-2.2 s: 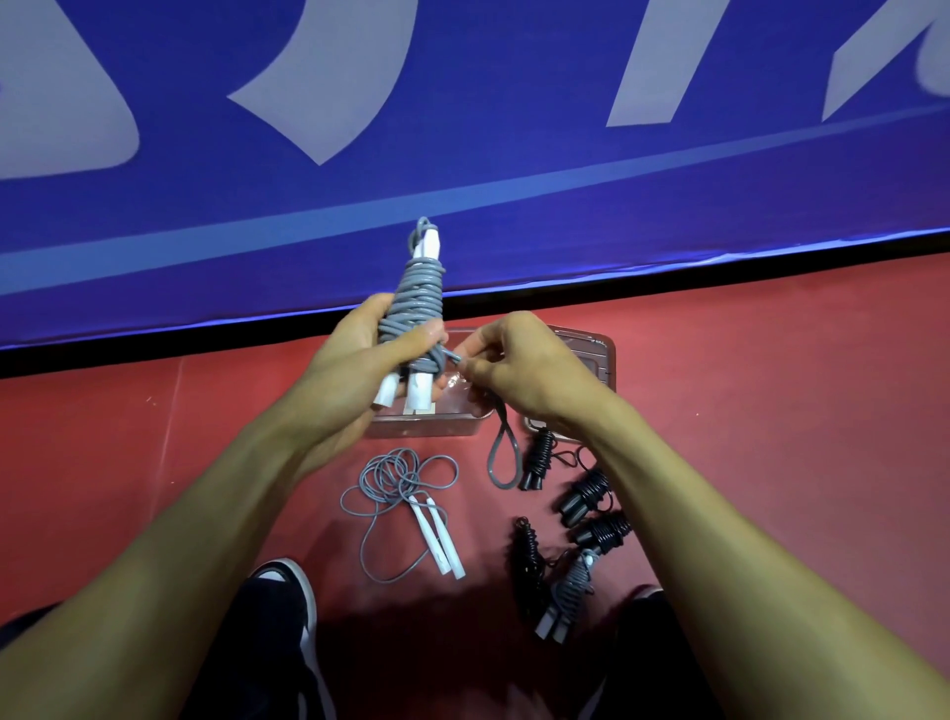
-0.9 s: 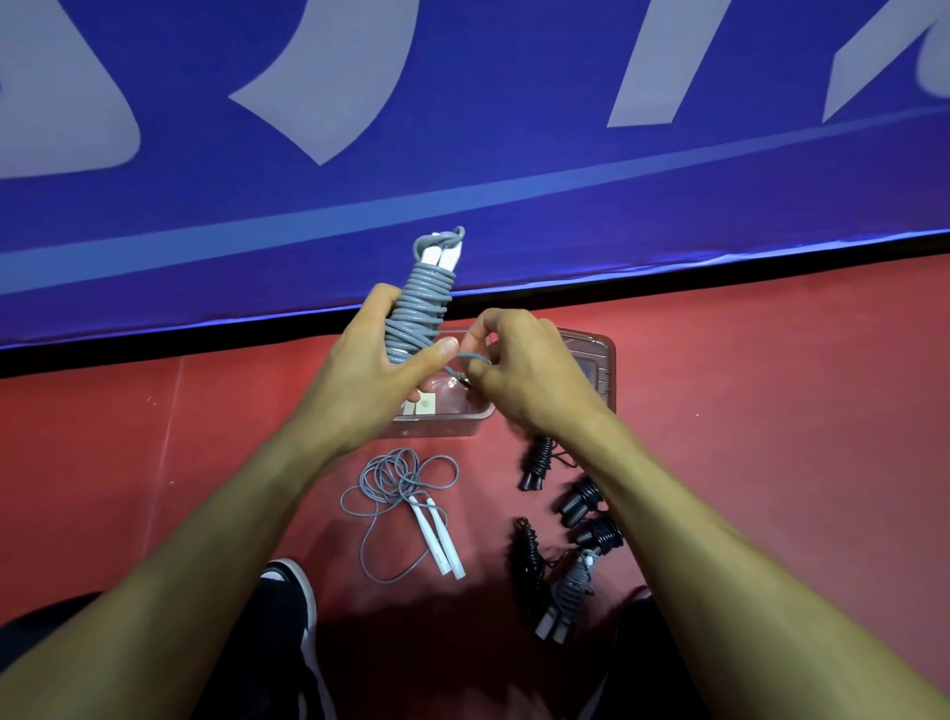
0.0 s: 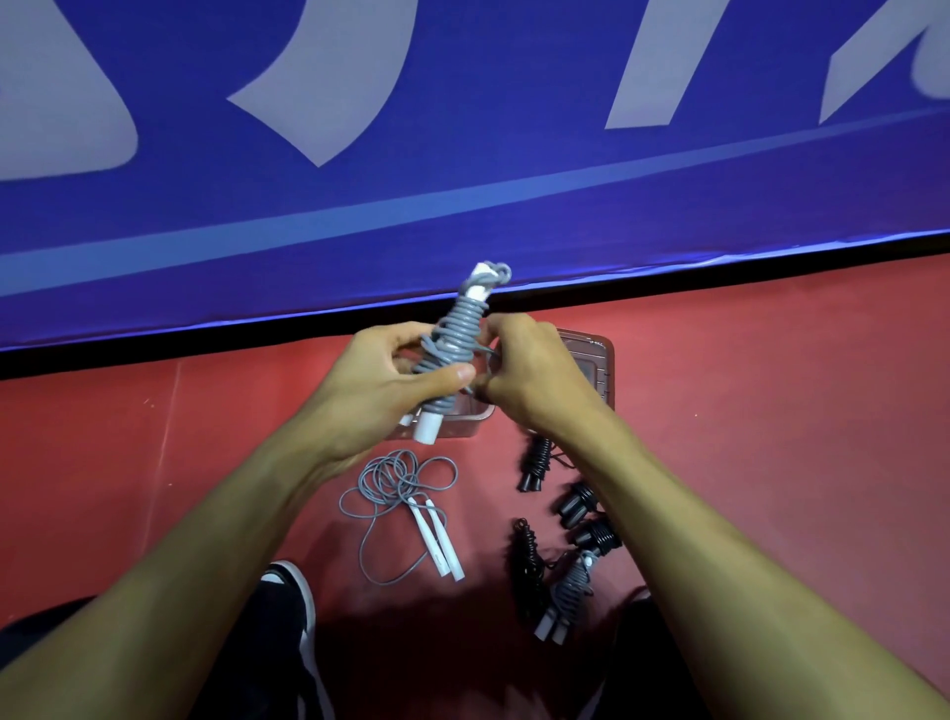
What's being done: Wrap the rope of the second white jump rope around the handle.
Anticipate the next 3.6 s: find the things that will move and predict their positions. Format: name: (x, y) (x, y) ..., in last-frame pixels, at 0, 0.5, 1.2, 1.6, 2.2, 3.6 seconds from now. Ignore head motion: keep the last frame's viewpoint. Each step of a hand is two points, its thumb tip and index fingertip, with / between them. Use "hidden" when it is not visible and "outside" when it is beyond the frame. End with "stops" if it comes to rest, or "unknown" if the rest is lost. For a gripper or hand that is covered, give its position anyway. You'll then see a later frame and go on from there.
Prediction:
white jump rope with coiled grey cord: (453, 349) (430, 344) (421, 339) (427, 337) (443, 352) (492, 590)
left hand: (476, 375)/(469, 343) (460, 377)/(434, 331) (469, 364)/(422, 334) (464, 340)/(459, 338) (479, 351)/(450, 342) (483, 547)/(498, 588)
right hand: (468, 377)/(478, 360) (454, 366)/(462, 385) (453, 363)/(464, 363) (480, 355)/(455, 354) (474, 362)/(464, 357) (491, 594)/(505, 582)

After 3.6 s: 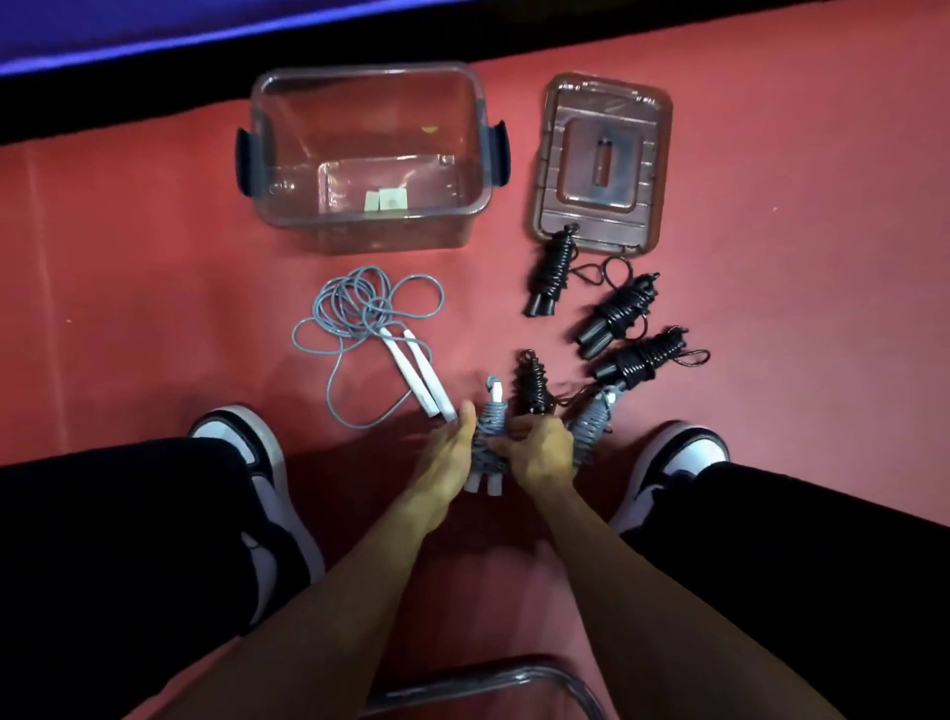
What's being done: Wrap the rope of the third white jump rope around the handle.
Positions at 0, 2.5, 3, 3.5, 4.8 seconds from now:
white jump rope with coiled grey cord: (490, 438) (408, 431) stops
white jump rope with grey cord: (398, 352) (366, 331) (170, 54) (281, 39) outside
left hand: (476, 393)/(497, 434) (364, 327)/(375, 328) outside/(267, 9) (352, 10)/outside outside

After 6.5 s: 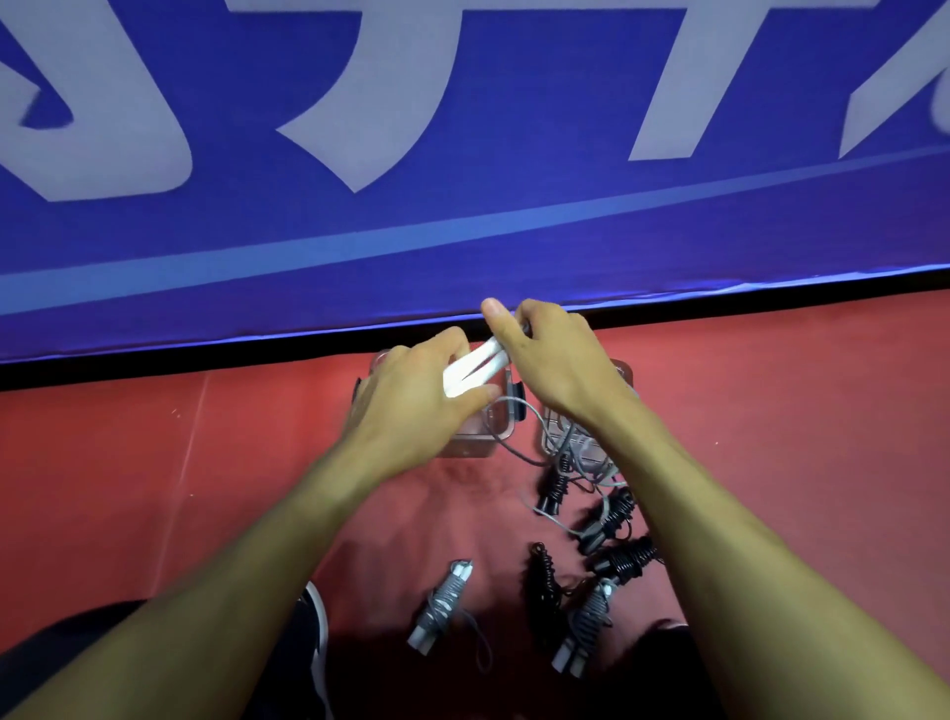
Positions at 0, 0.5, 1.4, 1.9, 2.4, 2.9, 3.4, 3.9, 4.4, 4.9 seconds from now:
white jump rope with grey cord: (463, 376) (454, 373) (454, 371) (442, 372) (445, 366) (447, 348) (452, 367) (454, 347) (441, 370) (464, 359)
left hand: (495, 387)/(455, 383) (479, 366)/(444, 374) (492, 383)/(481, 364) (459, 371)/(454, 367) (476, 370)/(458, 377) (465, 348)/(460, 337) (479, 364)/(460, 369) (465, 355)/(451, 354) (488, 387)/(463, 394) (490, 365)/(462, 371)
right hand: (486, 301)/(519, 352) (476, 308)/(486, 360) (468, 312)/(499, 362) (455, 349)/(465, 360) (472, 309)/(472, 328) (462, 307)/(481, 343) (471, 310)/(470, 326) (450, 317)/(475, 378) (458, 311)/(467, 352) (464, 314)/(476, 342)

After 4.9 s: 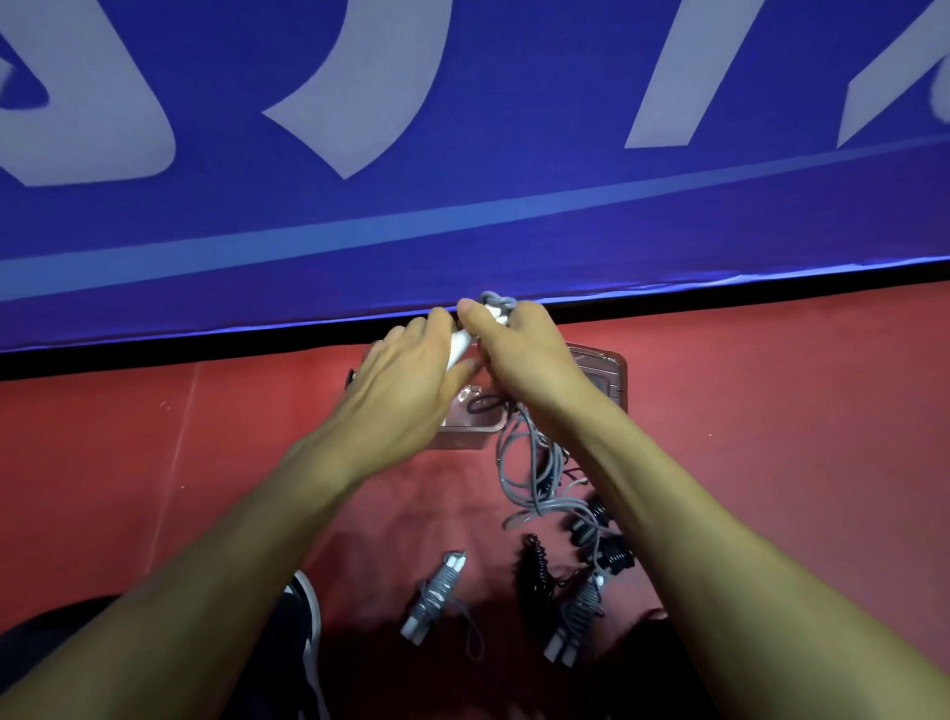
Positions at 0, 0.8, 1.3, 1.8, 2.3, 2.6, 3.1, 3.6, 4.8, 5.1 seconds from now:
white jump rope with grey cord: (454, 349) (444, 342) (449, 327) (436, 345) (453, 329) (444, 346) (437, 338) (450, 337) (444, 337) (441, 340)
left hand: (481, 355)/(452, 361) (470, 353)/(446, 351) (465, 320)/(477, 336) (465, 343)/(437, 341) (462, 314)/(463, 348) (469, 345)/(439, 339) (465, 337)/(445, 332) (460, 326)/(470, 343) (483, 340)/(459, 338) (483, 354)/(474, 328)
right hand: (454, 303)/(466, 331) (462, 294)/(505, 360) (455, 291)/(491, 366) (446, 310)/(470, 380) (467, 299)/(491, 357) (470, 314)/(489, 376) (461, 311)/(488, 364) (475, 320)/(492, 349) (471, 315)/(476, 357) (468, 301)/(473, 370)

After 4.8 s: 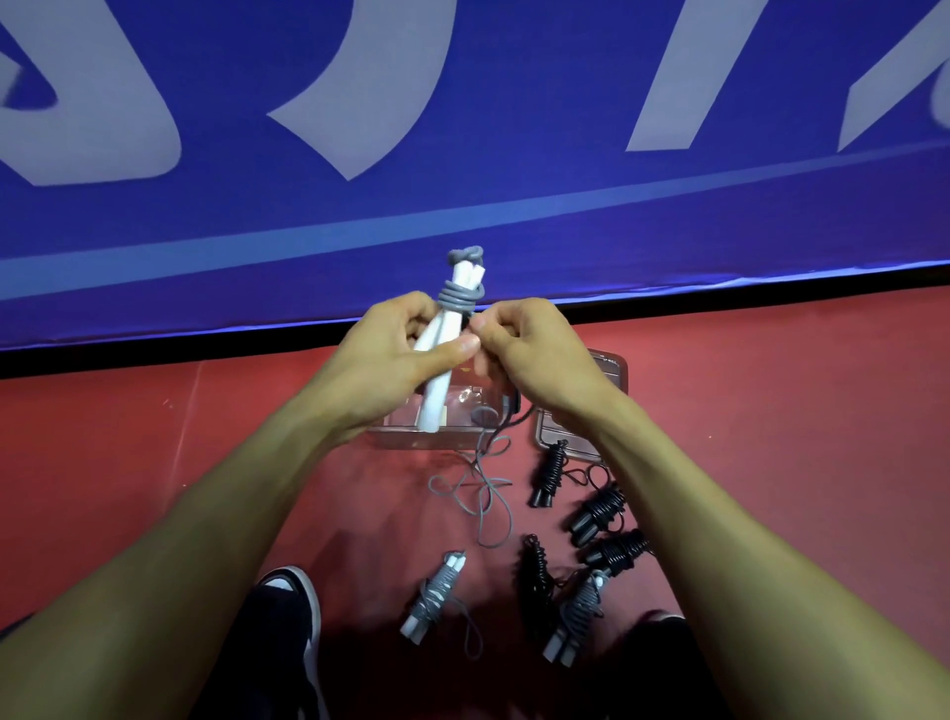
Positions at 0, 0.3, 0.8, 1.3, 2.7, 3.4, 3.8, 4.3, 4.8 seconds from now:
white jump rope with grey cord: (445, 337) (443, 340) (440, 330) (459, 344) (433, 325) (434, 313) (428, 318) (447, 326) (446, 331)
left hand: (485, 341)/(461, 338) (484, 354)/(475, 329) (473, 317)/(479, 350) (484, 345)/(460, 347) (462, 337)/(439, 320) (442, 279)/(464, 319) (439, 282)/(458, 331) (464, 310)/(452, 332) (465, 294)/(468, 319)
right hand: (472, 316)/(477, 357) (470, 302)/(475, 370) (469, 308)/(487, 357) (489, 317)/(509, 370) (478, 311)/(497, 363) (468, 307)/(482, 356) (460, 306)/(479, 358) (483, 306)/(478, 365) (476, 308)/(485, 366)

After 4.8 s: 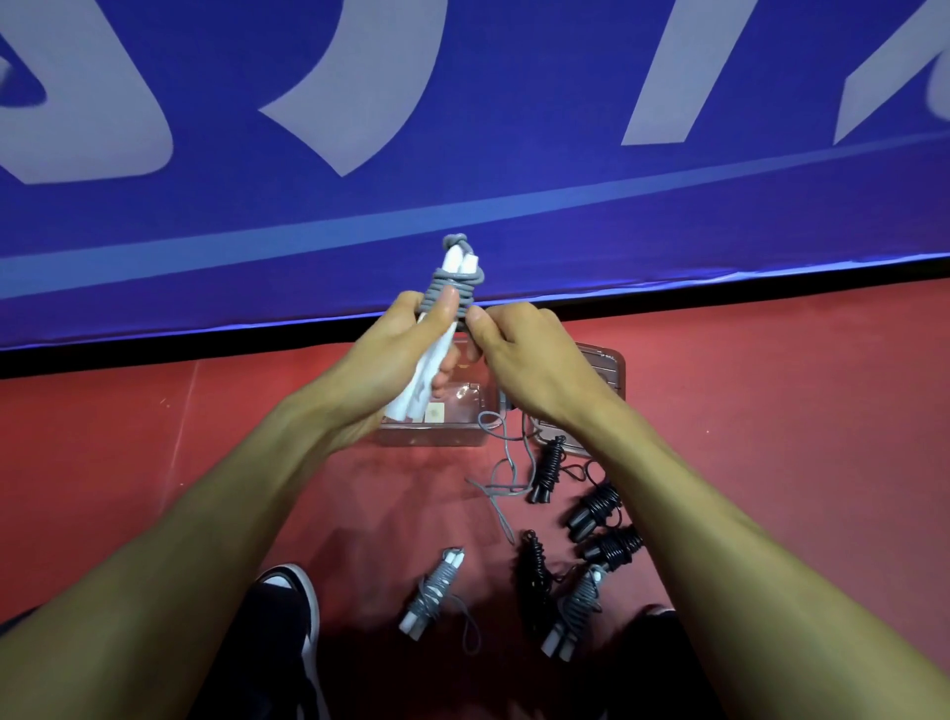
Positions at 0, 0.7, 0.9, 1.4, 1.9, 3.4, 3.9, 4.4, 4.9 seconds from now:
white jump rope with grey cord: (439, 327) (456, 338) (446, 341) (416, 322) (411, 320) (433, 324) (445, 321) (441, 328) (431, 327)
left hand: (458, 289)/(462, 314) (485, 344)/(465, 331) (479, 338)/(454, 330) (453, 306)/(447, 307) (450, 312)/(430, 298) (464, 327)/(472, 312) (446, 309)/(476, 324) (492, 356)/(465, 321) (469, 356)/(463, 321)
right hand: (469, 303)/(479, 361) (487, 325)/(500, 359) (473, 313)/(496, 363) (477, 308)/(500, 364) (469, 293)/(484, 353) (466, 313)/(481, 363) (474, 315)/(488, 360) (476, 323)/(500, 369) (476, 323)/(488, 368)

